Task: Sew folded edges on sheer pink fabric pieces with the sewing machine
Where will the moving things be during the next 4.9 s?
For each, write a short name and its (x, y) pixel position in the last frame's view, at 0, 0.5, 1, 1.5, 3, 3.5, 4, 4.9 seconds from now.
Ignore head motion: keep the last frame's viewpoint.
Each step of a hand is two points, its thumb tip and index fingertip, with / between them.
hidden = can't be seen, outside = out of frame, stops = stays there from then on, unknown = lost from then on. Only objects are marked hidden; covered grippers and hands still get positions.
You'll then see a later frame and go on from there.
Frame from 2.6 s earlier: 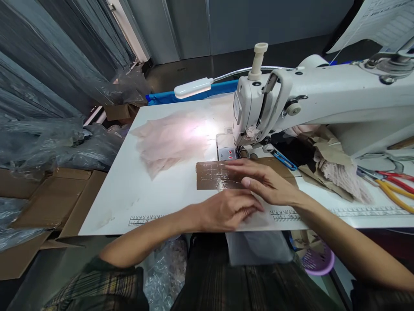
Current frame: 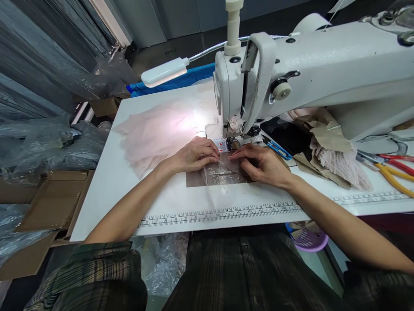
sheer pink fabric piece: (219, 175) (218, 177) (218, 166) (218, 164) (221, 168) (220, 168) (219, 166) (219, 161)
left hand: (219, 162)/(219, 163) (217, 164)/(216, 166) (220, 146)/(219, 148) (217, 190)/(217, 186) (230, 188)/(231, 185) (223, 182)/(222, 182) (224, 182)/(226, 181) (225, 184)/(225, 183)
right hand: (243, 162)/(232, 162) (221, 171)/(223, 175) (230, 172)/(230, 162) (233, 170)/(222, 163) (240, 161)/(231, 155) (237, 163)/(227, 154) (243, 163)/(230, 157) (242, 165)/(228, 161)

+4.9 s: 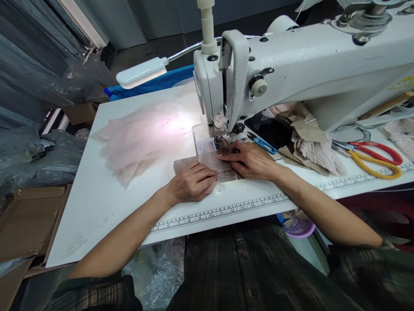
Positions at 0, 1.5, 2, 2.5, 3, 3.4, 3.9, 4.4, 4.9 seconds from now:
left hand: (216, 184)/(217, 182) (220, 195)/(216, 177) (219, 195)/(215, 170) (216, 187)/(210, 163) (215, 166)/(212, 152) (215, 162)/(214, 150) (214, 161)/(215, 147) (215, 161)/(214, 147) (213, 164)/(216, 156)
right hand: (231, 163)/(217, 160) (229, 164)/(216, 160) (231, 170)/(216, 172) (230, 171)/(217, 171) (231, 171)/(217, 172) (230, 167)/(217, 166) (229, 165)/(216, 162) stops

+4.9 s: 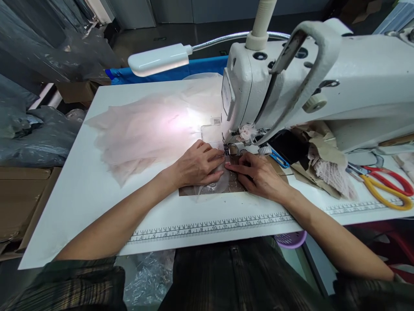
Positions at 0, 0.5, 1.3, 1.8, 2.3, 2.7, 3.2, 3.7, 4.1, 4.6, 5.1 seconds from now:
sheer pink fabric piece: (217, 164) (216, 161) (218, 156) (217, 164) (220, 161) (218, 160) (218, 160) (217, 160) (217, 157) (215, 152) (215, 149)
left hand: (221, 172)/(224, 163) (226, 167)/(223, 154) (220, 165)/(222, 163) (224, 182)/(226, 180) (225, 183)/(225, 182) (225, 185)/(226, 182) (225, 187)/(226, 183) (223, 187)/(227, 184) (225, 193)/(228, 183) (222, 186)/(227, 174) (222, 183)/(226, 167)
right hand: (237, 175)/(225, 169) (241, 168)/(230, 156) (243, 173)/(233, 170) (241, 185)/(225, 184) (241, 186)/(227, 185) (242, 185)/(227, 184) (242, 176)/(227, 170) (242, 176)/(227, 173) (240, 178)/(225, 174) (237, 172)/(225, 166) (237, 169)/(226, 159)

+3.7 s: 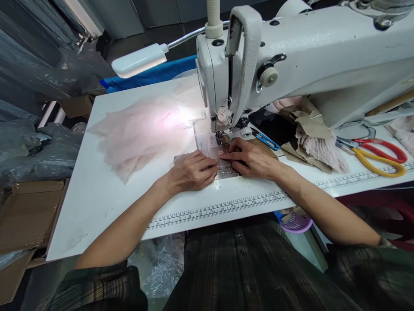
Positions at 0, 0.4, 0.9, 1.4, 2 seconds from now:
sheer pink fabric piece: (208, 149) (208, 146) (206, 143) (206, 140) (205, 138)
left hand: (216, 173)/(219, 170) (218, 179)/(220, 170) (215, 173)/(219, 162) (215, 171)/(218, 156) (214, 165)/(217, 149)
right hand: (233, 162)/(219, 161) (232, 164)/(218, 161) (229, 159)/(217, 155) (228, 156)/(218, 148) (230, 156)/(219, 148)

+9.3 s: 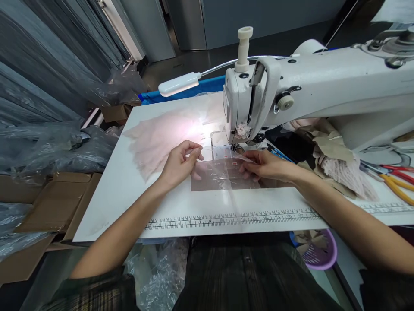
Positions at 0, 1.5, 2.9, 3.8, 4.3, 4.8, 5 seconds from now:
sheer pink fabric piece: (226, 179) (221, 167) (222, 165) (220, 164) stops
left hand: (205, 151)/(201, 152) (239, 203)/(233, 185) (228, 176)/(235, 177) (228, 178)/(231, 180) (225, 179)/(228, 179) (226, 180)/(225, 182) (227, 182)/(225, 183)
right hand: (238, 167)/(236, 167) (235, 171)/(229, 169) (241, 168)/(229, 161) (238, 169)/(227, 159) (240, 167)/(228, 158) (240, 170)/(228, 163) (239, 168)/(227, 163)

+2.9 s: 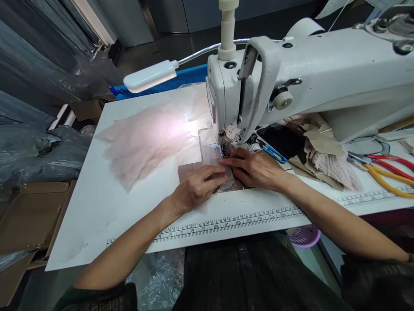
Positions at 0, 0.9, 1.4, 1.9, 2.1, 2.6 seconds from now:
left hand: (220, 181)/(227, 181) (219, 182)/(223, 183) (217, 183)/(220, 182) (218, 185)/(217, 186) stops

